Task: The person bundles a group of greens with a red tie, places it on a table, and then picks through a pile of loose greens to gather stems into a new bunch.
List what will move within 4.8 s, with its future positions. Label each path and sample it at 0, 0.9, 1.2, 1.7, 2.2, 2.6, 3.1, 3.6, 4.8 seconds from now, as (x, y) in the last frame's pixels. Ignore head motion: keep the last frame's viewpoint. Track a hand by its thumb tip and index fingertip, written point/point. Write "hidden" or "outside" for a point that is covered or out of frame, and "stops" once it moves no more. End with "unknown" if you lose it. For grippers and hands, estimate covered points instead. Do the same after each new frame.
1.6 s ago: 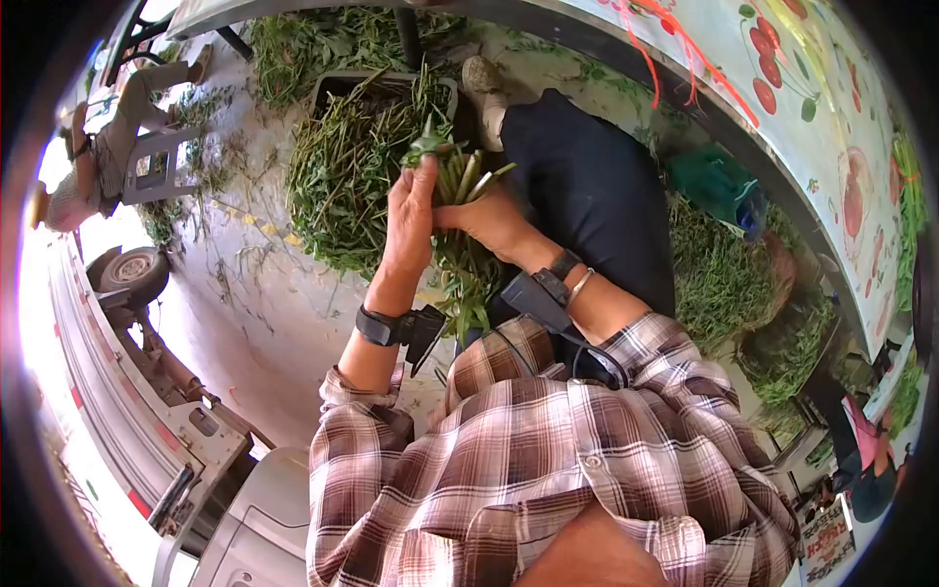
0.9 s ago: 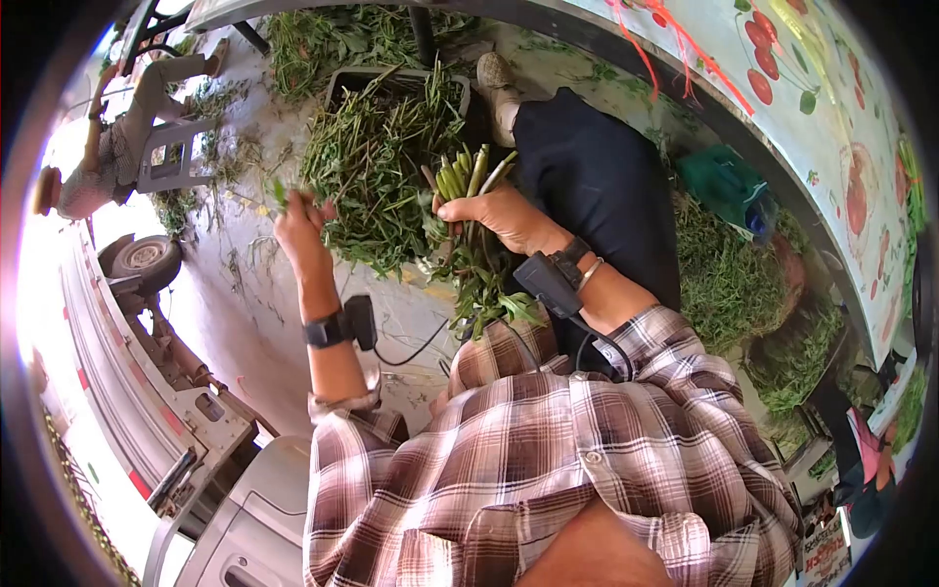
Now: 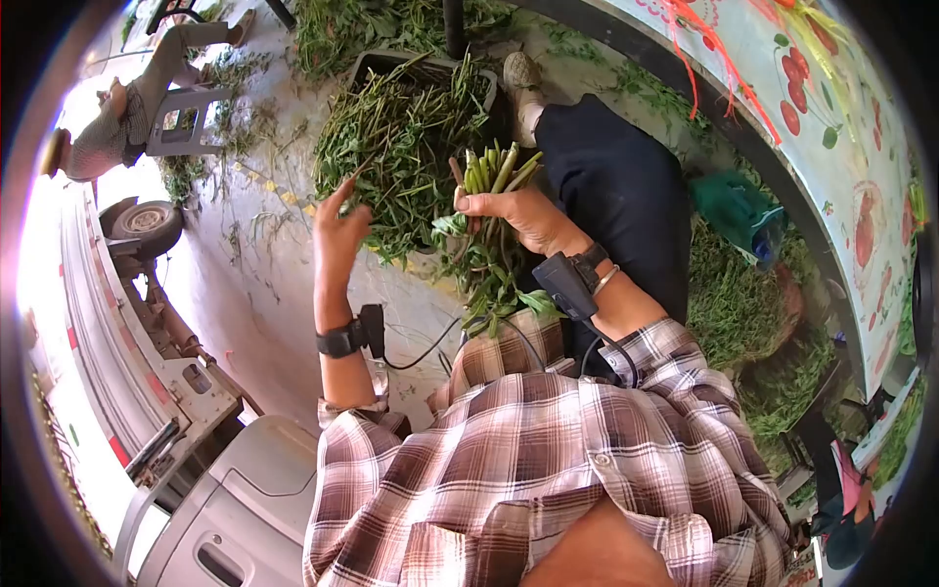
bunch of leafy green stems: (489, 235) (493, 219) (492, 218) (491, 219) stops
leafy green sprigs: hidden hidden hidden hidden hidden hidden hidden (360, 147) (279, 159)
left hand: (367, 204)/(360, 181) (410, 166)/(416, 163) (408, 151)/(411, 142) (382, 149)/(377, 139) (397, 151)/(384, 142) (355, 142)/(354, 142) (394, 129)/(391, 120) (355, 127)/(347, 128) (243, 155)/(245, 144)
right hand: (466, 202)/(458, 193) (478, 180)/(473, 175) (472, 180)/(471, 173) (474, 178)/(474, 176) (470, 179)/(469, 176) (469, 181)/(468, 178) (468, 183)/(470, 176) (464, 185)/(464, 181) (462, 187)/(463, 182)

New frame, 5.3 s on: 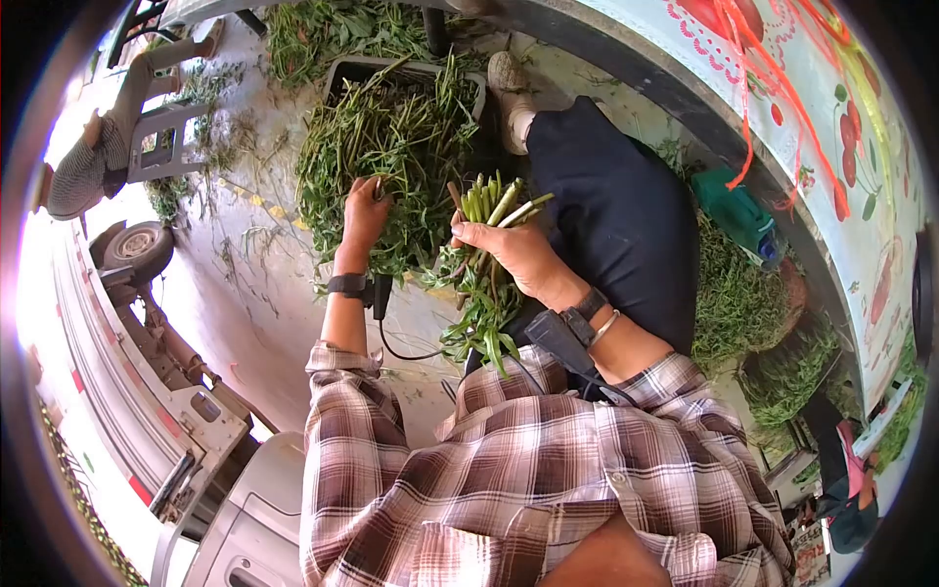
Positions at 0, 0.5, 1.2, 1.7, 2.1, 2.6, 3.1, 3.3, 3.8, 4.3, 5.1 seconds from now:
leafy green sprigs: (357, 230) (360, 220) (352, 218) (341, 277) (343, 253) (343, 243) (359, 257) (350, 263) (381, 271) (404, 272) (424, 282)
left hand: (386, 196)/(385, 176) (390, 175)/(382, 172) (340, 172)/(338, 168) (325, 223)/(323, 226) (373, 194)/(370, 185) (378, 192)/(375, 182) (356, 206)/(351, 194) (377, 207)/(374, 196) (441, 246)/(443, 226) (432, 240)/(439, 227) (414, 245)/(422, 238)

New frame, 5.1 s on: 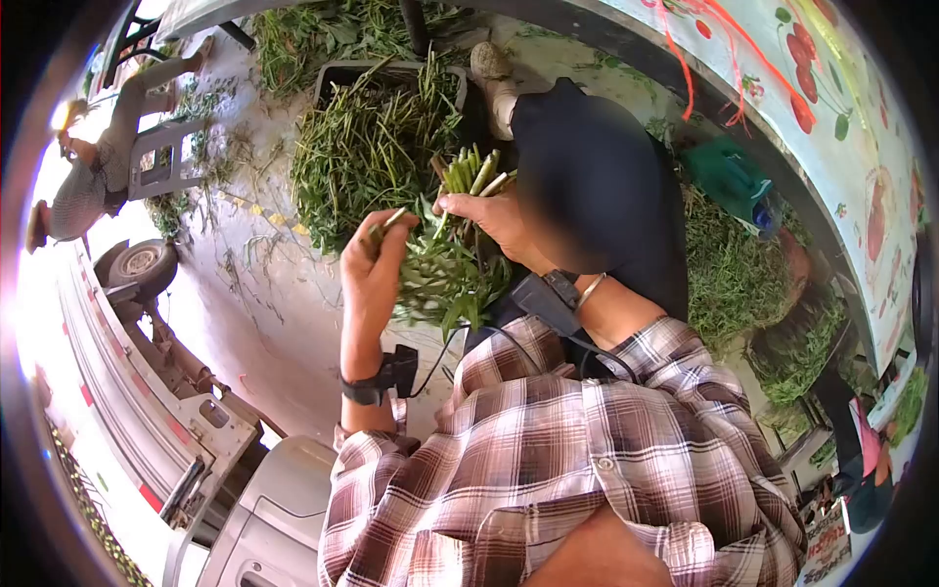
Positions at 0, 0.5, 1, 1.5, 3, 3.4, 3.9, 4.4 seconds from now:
leafy green sprigs: (406, 261) (437, 240) hidden hidden hidden hidden hidden hidden
left hand: (394, 226)/(402, 218) (422, 179)/(425, 170) (417, 181)/(418, 150) (398, 208)/(418, 141) (406, 206)/(408, 185) (448, 225)/(433, 220) (446, 227)/(432, 222) (430, 222)/(424, 217)
right hand: (446, 202)/(446, 196) (440, 209)/(429, 193) (443, 222)/(428, 197) (439, 236)/(425, 207) (447, 208)/(442, 185) (450, 201)/(437, 184) (448, 210)/(443, 195) (446, 220)/(436, 199)

